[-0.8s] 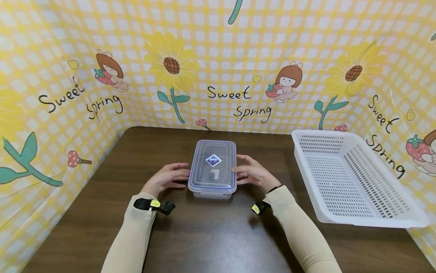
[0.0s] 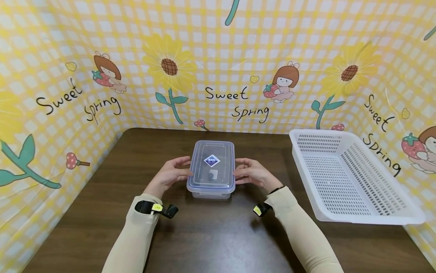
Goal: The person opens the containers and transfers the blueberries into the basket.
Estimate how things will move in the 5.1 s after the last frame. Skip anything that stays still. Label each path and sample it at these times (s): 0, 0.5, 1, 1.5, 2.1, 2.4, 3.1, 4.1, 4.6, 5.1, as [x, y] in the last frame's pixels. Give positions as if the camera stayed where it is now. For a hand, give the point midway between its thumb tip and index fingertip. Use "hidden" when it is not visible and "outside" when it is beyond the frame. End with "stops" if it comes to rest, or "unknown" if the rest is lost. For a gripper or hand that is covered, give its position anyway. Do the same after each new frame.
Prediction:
clear plastic lid with blue diamond label: [213, 165] [212, 164] [210, 157] [198, 158] [176, 164] [165, 167] [137, 186] [138, 203] stops
left hand: [185, 165] [185, 164] [182, 158] [169, 160] [146, 164] [137, 168] [104, 187] [107, 202] [108, 199] [111, 184]
right hand: [227, 166] [227, 166] [226, 157] [215, 159] [194, 164] [185, 167] [158, 186] [157, 204] [158, 201] [161, 194]

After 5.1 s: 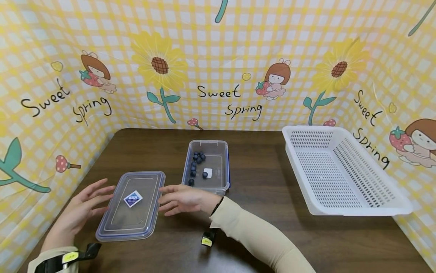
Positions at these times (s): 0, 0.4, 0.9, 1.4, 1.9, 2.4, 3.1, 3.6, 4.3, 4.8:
left hand: [103, 186] [117, 173] [146, 167] [165, 169] [174, 173] stops
right hand: [155, 195] [165, 177] [185, 159] [198, 155] [198, 160] [192, 163] [195, 166] [196, 169] stops

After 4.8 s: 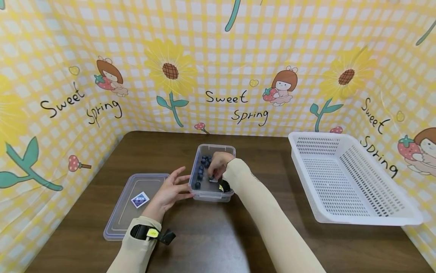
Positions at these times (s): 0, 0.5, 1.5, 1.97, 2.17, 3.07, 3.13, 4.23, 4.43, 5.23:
blueberry: [211, 177] [211, 166] [238, 143] [268, 132] [281, 128] hidden hidden [313, 168] stops
right hand: [203, 174] [203, 164] [231, 139] [260, 128] [273, 125] unknown

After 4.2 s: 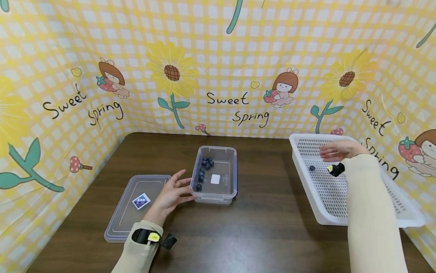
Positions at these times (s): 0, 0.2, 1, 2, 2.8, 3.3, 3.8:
right hand: [309, 149] [306, 140] [261, 136] [206, 160] [196, 177] [194, 178] [192, 181]

